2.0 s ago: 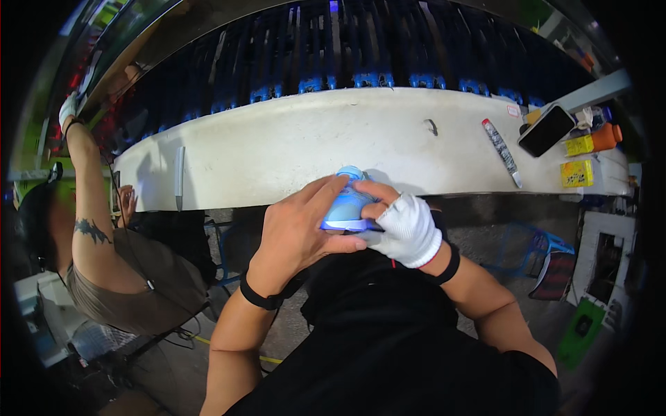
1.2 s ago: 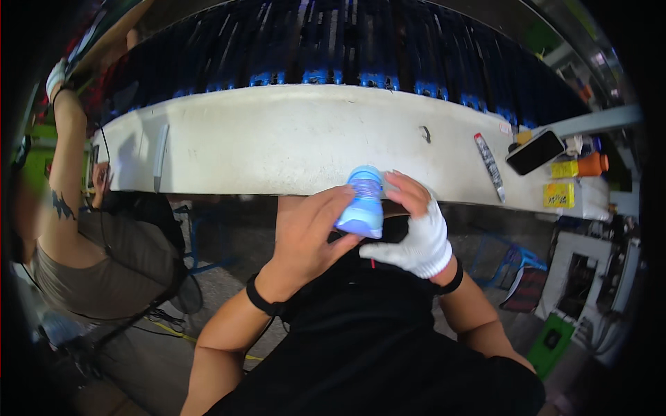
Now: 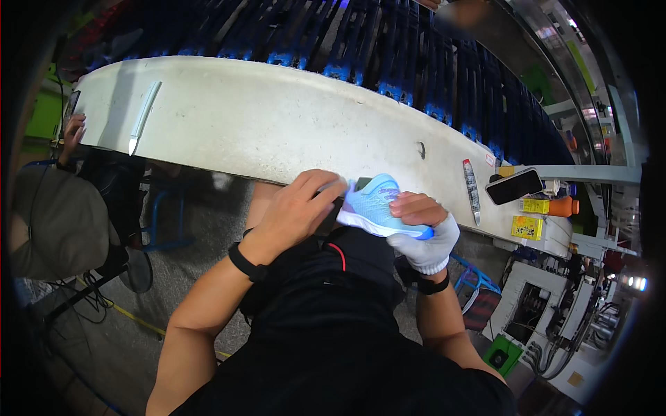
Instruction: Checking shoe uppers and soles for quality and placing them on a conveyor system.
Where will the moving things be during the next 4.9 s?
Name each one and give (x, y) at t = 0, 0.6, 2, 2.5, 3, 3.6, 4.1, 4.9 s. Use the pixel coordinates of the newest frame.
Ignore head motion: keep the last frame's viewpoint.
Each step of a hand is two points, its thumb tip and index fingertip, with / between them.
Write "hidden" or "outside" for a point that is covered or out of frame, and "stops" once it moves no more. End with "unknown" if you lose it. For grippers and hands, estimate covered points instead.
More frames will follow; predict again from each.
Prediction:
light blue sneaker with white sole: (381, 208) (348, 174) (397, 189) (334, 202) (321, 199) (321, 200) (401, 188) hidden
left hand: (329, 208)/(344, 185) (341, 207)/(343, 147) (385, 209)/(392, 164) (336, 247)/(318, 190) (308, 223)/(284, 196) (312, 204)/(290, 182) (271, 118)/(265, 134) (269, 133)/(260, 142)
right hand: (381, 241)/(407, 221) (334, 195)/(342, 136) (406, 181)/(401, 140) (327, 221)/(343, 172) (330, 221)/(340, 183) (328, 226)/(347, 187) (386, 218)/(440, 176) unknown

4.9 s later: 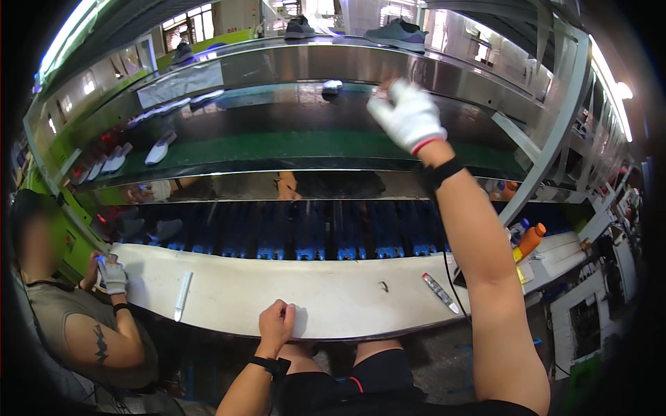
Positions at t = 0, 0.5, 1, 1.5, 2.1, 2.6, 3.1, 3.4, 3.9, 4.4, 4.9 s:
white and purple shoe sole: (159, 149) (171, 143) (203, 143) (312, 139) (292, 133) (290, 142) (292, 145) (289, 140) (354, 126) (358, 129) (365, 168)
light blue shoe upper: hidden (177, 224) (177, 224) (177, 224) (177, 224) (177, 224) (186, 222) (176, 228) (232, 255) (360, 298) (388, 304)
left hand: (292, 305)/(287, 312) (169, 159)/(159, 145) (183, 157)/(179, 160) (315, 139)/(305, 136) (298, 130)/(293, 140) (282, 244)/(271, 244) (181, 239)/(176, 222) (169, 227)/(168, 227) (220, 232)/(220, 215) (347, 345)/(365, 333) (376, 316)/(381, 294)
right hand: (370, 104)/(385, 89) (356, 143)/(372, 141) (350, 143)/(366, 139) (349, 143)/(367, 137) (314, 148)/(320, 143) (297, 167)/(316, 148) (300, 174)/(322, 151) (288, 171)/(311, 146) (293, 170)/(312, 155) (308, 164)/(321, 149) (362, 194)/(367, 180)

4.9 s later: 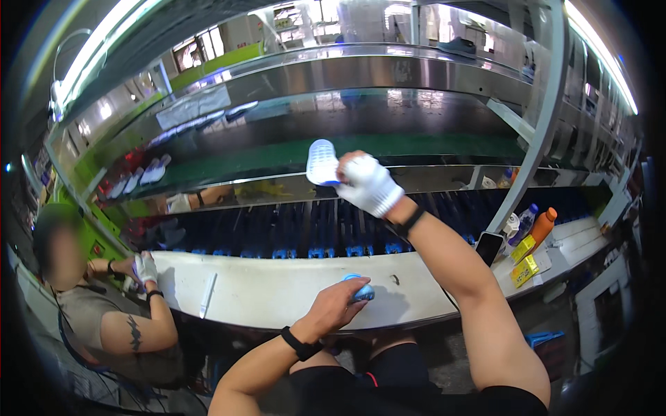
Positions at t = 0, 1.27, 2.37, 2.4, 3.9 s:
white and purple shoe sole: (323, 163) (365, 330) (328, 338) (328, 338) (369, 346)
light blue shoe upper: (359, 288) (353, 306) (331, 312) (330, 313) (347, 321)
left hand: (365, 304)/(368, 282) (360, 335)/(345, 328) (326, 344)/(313, 313) (324, 343)/(311, 312) (366, 354)/(357, 348)
right hand: (339, 188)/(340, 175) (365, 338)/(379, 326) (343, 343)/(354, 334) (341, 343)/(352, 334) (348, 363)/(360, 329)

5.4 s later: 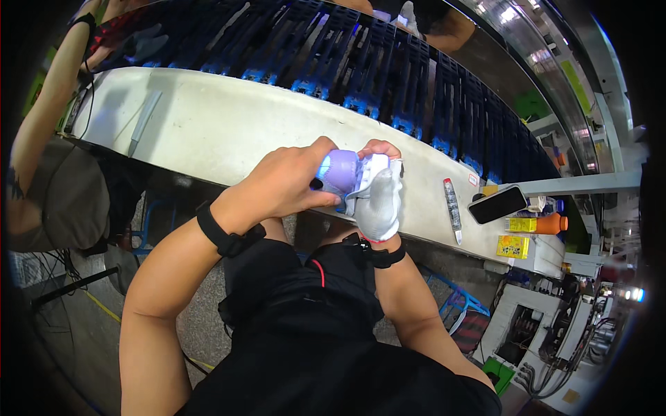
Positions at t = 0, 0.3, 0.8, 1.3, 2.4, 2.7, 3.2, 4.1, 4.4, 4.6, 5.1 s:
white and purple shoe sole: (364, 182) (400, 195) (383, 234) (311, 236) (421, 201) hidden hidden hidden hidden hidden hidden
light blue shoe upper: (339, 173) (382, 195) (366, 218) (307, 213) (433, 177) hidden hidden hidden hidden hidden hidden
left hand: (332, 202)/(332, 156) (372, 219)/(373, 178) (346, 243)/(372, 193) (294, 235)/(275, 211) (279, 159)/(271, 132) (285, 161)/(278, 134) (280, 155)/(274, 134) (291, 145)/(288, 125) (302, 141)/(302, 123) (300, 146)/(299, 134) (297, 143)/(297, 133)
right hand: (383, 165)/(372, 145) (418, 188)/(391, 158) (356, 252)/(389, 191) (323, 230)/(332, 198) (448, 210)/(494, 193) unknown

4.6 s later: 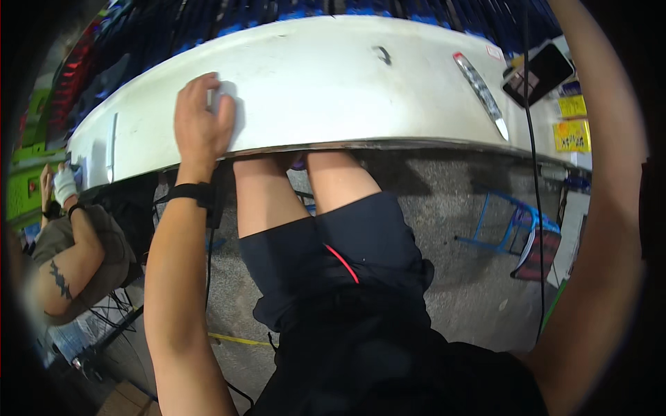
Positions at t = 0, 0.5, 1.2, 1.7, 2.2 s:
left hand: (219, 98)/(213, 86) (216, 96)/(213, 86) (251, 162)/(246, 152) (365, 201)/(368, 184) (371, 244)/(390, 215)
right hand: (518, 10)/(515, 3) (547, 54)/(546, 47) (537, 46)/(538, 38) (537, 32)/(538, 26) (534, 33)/(536, 27)

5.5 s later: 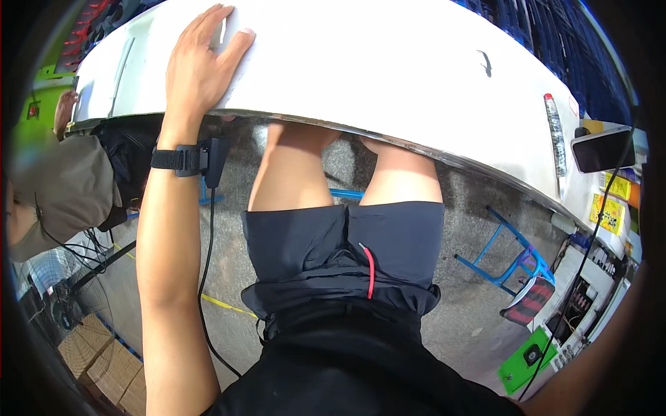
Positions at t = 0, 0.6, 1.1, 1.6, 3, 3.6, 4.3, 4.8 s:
light blue shoe upper: outside outside outside outside (272, 39) (298, 21) (370, 90) (357, 59)
white and purple shoe sole: hidden hidden hidden hidden hidden hidden (512, 72) (369, 196)
left hand: (243, 34)/(229, 5) (243, 39)/(227, 11) (248, 42)/(231, 14) (255, 41)/(236, 15) (262, 21)/(288, 9) (316, 116)/(345, 86) (385, 155)/(379, 65) (331, 196)/(306, 164)

